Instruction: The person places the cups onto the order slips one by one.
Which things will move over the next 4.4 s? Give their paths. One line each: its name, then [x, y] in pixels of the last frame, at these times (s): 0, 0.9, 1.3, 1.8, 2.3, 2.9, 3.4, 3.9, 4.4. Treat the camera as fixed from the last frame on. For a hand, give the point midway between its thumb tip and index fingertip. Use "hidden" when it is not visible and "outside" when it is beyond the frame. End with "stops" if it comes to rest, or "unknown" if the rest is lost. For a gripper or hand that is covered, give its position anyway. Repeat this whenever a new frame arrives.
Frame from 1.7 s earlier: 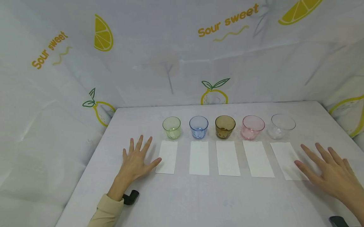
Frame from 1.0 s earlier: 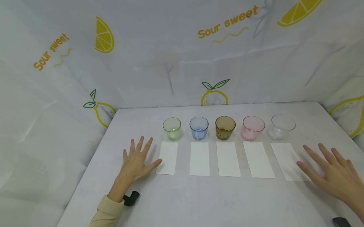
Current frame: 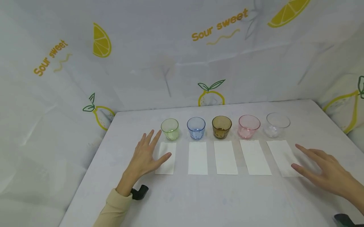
clear colorless cup: [276, 125] [276, 125] [276, 125] [276, 125] [276, 125] [276, 125] [278, 124] [279, 121] [281, 119]
left hand: [169, 143] [200, 122] [218, 118] [242, 114] [270, 115] [282, 120] [283, 124] [284, 120] [287, 115]
right hand: [301, 155] [297, 159] [296, 158] [296, 157] [295, 158] [296, 161] stops

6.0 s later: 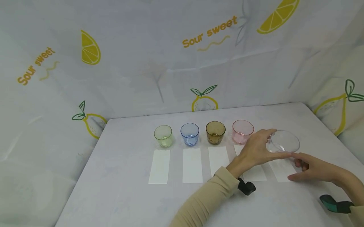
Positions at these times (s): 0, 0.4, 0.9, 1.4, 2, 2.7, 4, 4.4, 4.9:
clear colorless cup: [282, 146] [282, 150] [285, 155] stops
left hand: [289, 142] [290, 147] [293, 153] [295, 155] [296, 151] [296, 152] [268, 131] [258, 125] [252, 124]
right hand: [295, 169] [298, 171] [292, 164] [289, 163] [289, 163] [290, 163] [278, 156] [266, 160] [257, 162]

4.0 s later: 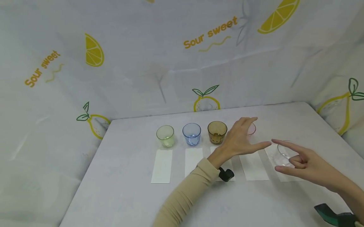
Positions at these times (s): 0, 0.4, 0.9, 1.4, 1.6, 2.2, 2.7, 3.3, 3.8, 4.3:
pink translucent cup: [251, 130] [251, 130] [251, 130] [251, 130] [251, 130] [244, 131] stops
left hand: [269, 131] [260, 125] [254, 124] [252, 125] stops
right hand: [280, 155] [268, 159] [259, 162] [256, 163] stops

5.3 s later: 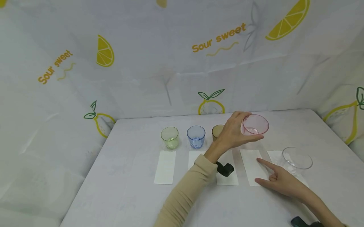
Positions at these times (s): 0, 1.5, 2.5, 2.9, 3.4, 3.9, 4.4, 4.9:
pink translucent cup: [254, 128] [261, 145] [260, 155] [259, 157] stops
left hand: [262, 126] [269, 144] [267, 154] stops

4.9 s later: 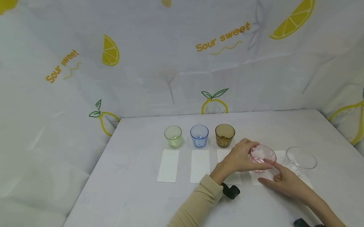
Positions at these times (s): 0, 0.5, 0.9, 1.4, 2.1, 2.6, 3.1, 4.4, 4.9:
left hand: [270, 156] [270, 155] [266, 148] [249, 135] [237, 129] [235, 129] [234, 130] [232, 132] [232, 133]
right hand: [267, 170] [275, 172] [280, 169] [275, 163] [257, 162] [244, 166] [239, 167] [238, 170] [238, 170]

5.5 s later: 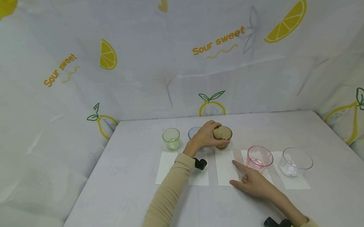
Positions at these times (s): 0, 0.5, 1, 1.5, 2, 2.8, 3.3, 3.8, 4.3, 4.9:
brown translucent cup: [222, 137] [223, 134] [222, 130] [220, 133] [223, 138] [225, 148] [226, 153] [226, 156] stops
left hand: [229, 134] [230, 132] [229, 129] [228, 132] [231, 137] [233, 148] [234, 153] [234, 156] stops

